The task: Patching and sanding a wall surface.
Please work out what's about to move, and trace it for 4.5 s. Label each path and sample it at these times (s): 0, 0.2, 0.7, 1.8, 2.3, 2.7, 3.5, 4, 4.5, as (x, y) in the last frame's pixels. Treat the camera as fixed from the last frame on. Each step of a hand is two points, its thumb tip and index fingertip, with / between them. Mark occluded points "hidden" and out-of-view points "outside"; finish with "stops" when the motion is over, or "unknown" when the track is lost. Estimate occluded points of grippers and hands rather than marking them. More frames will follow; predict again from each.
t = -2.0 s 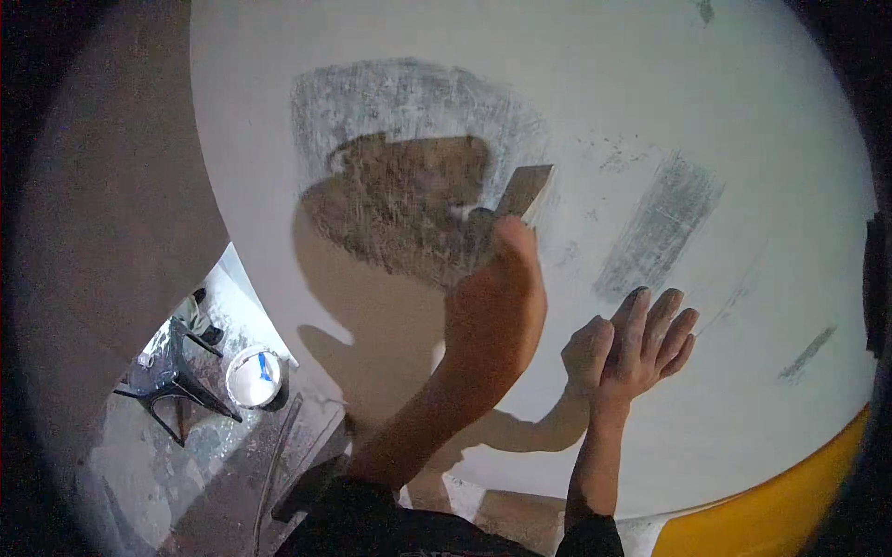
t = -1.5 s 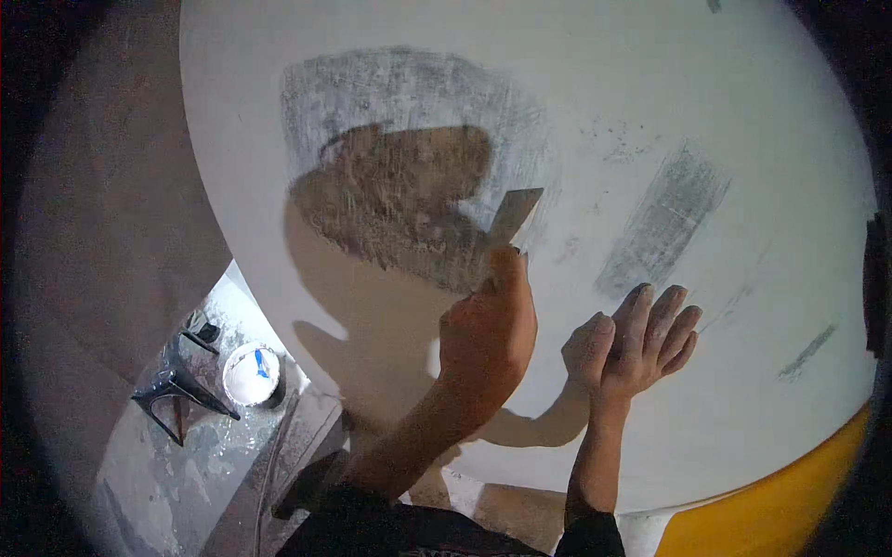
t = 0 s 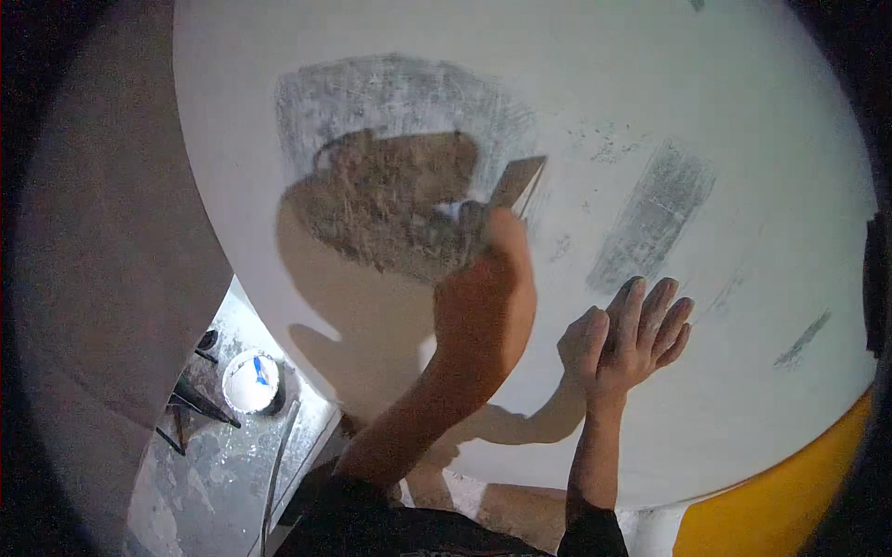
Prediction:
metal putty knife: (513, 187) (501, 210) (518, 189) (537, 245) (536, 239) (534, 204) (510, 277) (531, 409) (639, 486)
left hand: (520, 245)/(496, 231) (503, 265)/(488, 254) (522, 252)/(500, 239) (442, 286)/(421, 233) (442, 292)/(425, 243) (459, 300)/(447, 243) (446, 302)/(420, 247) (497, 410)/(498, 367) (576, 496)/(598, 483)

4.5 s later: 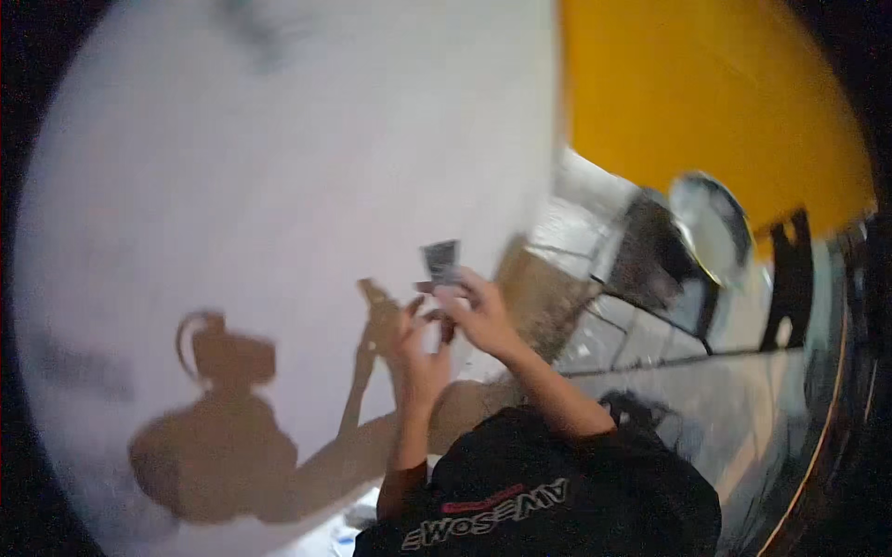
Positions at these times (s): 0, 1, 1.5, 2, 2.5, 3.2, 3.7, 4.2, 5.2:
metal putty knife: (442, 266) (639, 277) (647, 267) (647, 267) hidden hidden hidden hidden hidden
sandpaper sheet: hidden (668, 293) (670, 293) (676, 307) (653, 287) (400, 415) (101, 422) (125, 434) (82, 415)
left hand: (443, 331)/(432, 305) (596, 267)/(594, 235) (588, 229)/(583, 197) (609, 251)/(592, 216) (593, 304)/(570, 289) (410, 451)/(395, 445) (180, 490)/(143, 487) (170, 470)/(135, 466) (164, 461)/(126, 462)
right hand: (440, 294)/(432, 285) (634, 286)/(646, 289) (656, 289)/(667, 308) (667, 300)/(684, 311) (672, 288)/(665, 284) (426, 411)/(414, 394) (144, 421)/(101, 421) (153, 432)/(113, 416) (111, 416)/(81, 403)

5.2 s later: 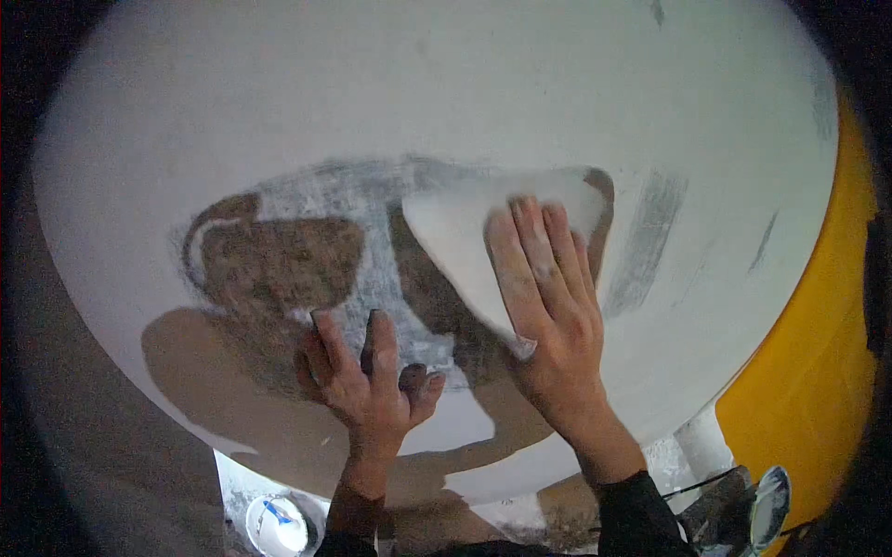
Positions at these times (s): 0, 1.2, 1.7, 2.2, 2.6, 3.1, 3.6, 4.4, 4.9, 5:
sandpaper sheet: (513, 240) (520, 206) (408, 392) (344, 233) (282, 383) (573, 149) (481, 357) (490, 236) (416, 415) (434, 398)
left hand: (433, 373)/(368, 312) (443, 392)/(382, 319) (354, 468)/(281, 358) (294, 545)/(189, 417) (305, 534)/(203, 446) (329, 534)/(218, 409) (388, 389)/(332, 317) (396, 370)/(339, 313) (368, 423)/(310, 345) (332, 466)/(262, 389)
right hand: (517, 291)/(500, 227) (512, 281)/(508, 202) (442, 409)/(407, 371) (383, 310)/(344, 202) (300, 417)/(270, 376) (443, 301)/(433, 230) (465, 370)/(466, 328) (470, 317)/(474, 248) (434, 437)/(413, 403) (465, 409)/(453, 365)

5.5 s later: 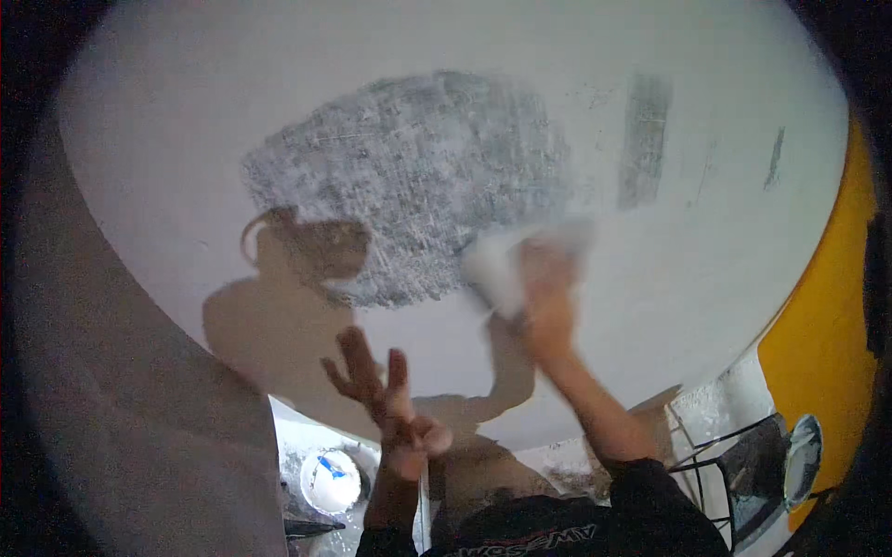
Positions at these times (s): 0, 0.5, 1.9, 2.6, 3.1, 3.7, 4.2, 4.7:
metal putty knife: hidden hidden (750, 462) (750, 462) (750, 462) hidden hidden (748, 356)
sandpaper sheet: (524, 265) (602, 407) (760, 448) (738, 490) (731, 503) hidden hidden hidden
left hand: (433, 448)/(389, 345) (625, 425)/(612, 383) (747, 440)/(768, 425) (737, 488)/(736, 471) (743, 482)/(744, 467) (757, 450)/(754, 436) (734, 424)/(729, 409) (648, 312)/(646, 268)
right hand: (515, 300)/(522, 252) (600, 428)/(595, 408) (756, 474)/(764, 458) (739, 507)/(741, 503) (739, 514)/(744, 512) (715, 486)/(720, 474) (726, 472)/(726, 466) (734, 390)/(731, 379)

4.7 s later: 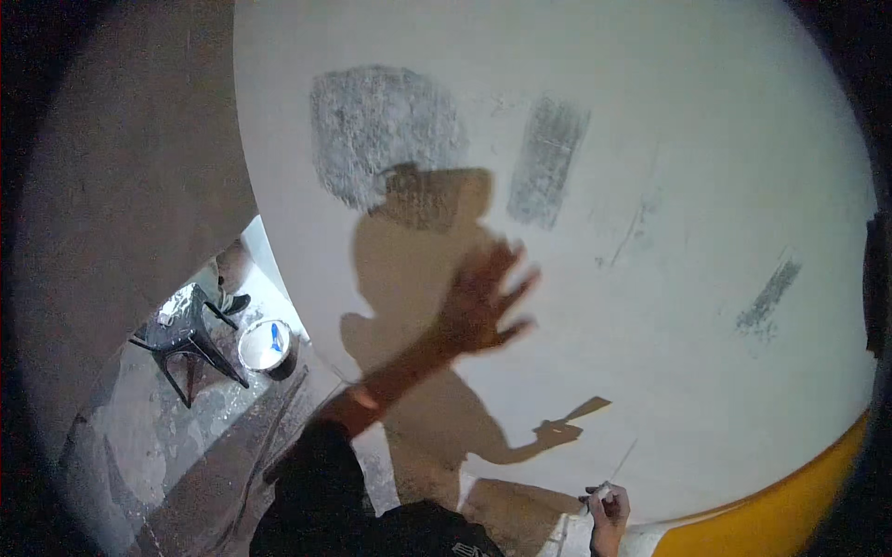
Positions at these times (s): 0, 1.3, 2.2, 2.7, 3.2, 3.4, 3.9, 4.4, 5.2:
metal putty knife: (620, 465) (694, 399) (745, 276) (754, 261) (769, 269) (772, 279) (730, 264) (708, 373) (748, 260)
left hand: (530, 323)/(535, 273) (631, 348)/(647, 304) (616, 350)/(625, 303) (617, 354)/(631, 308) (628, 355)/(644, 309) (633, 355)/(649, 309) (611, 337)/(623, 290) (623, 345)/(634, 299) (621, 345)/(636, 302)
right hand: (595, 500)/(601, 489) (656, 446)/(662, 432) (712, 349)/(736, 311) (719, 349)/(743, 302) (728, 350)/(753, 308) (719, 354)/(756, 308) (702, 332)/(720, 298) (677, 403)/(684, 390) (725, 305)/(742, 282)

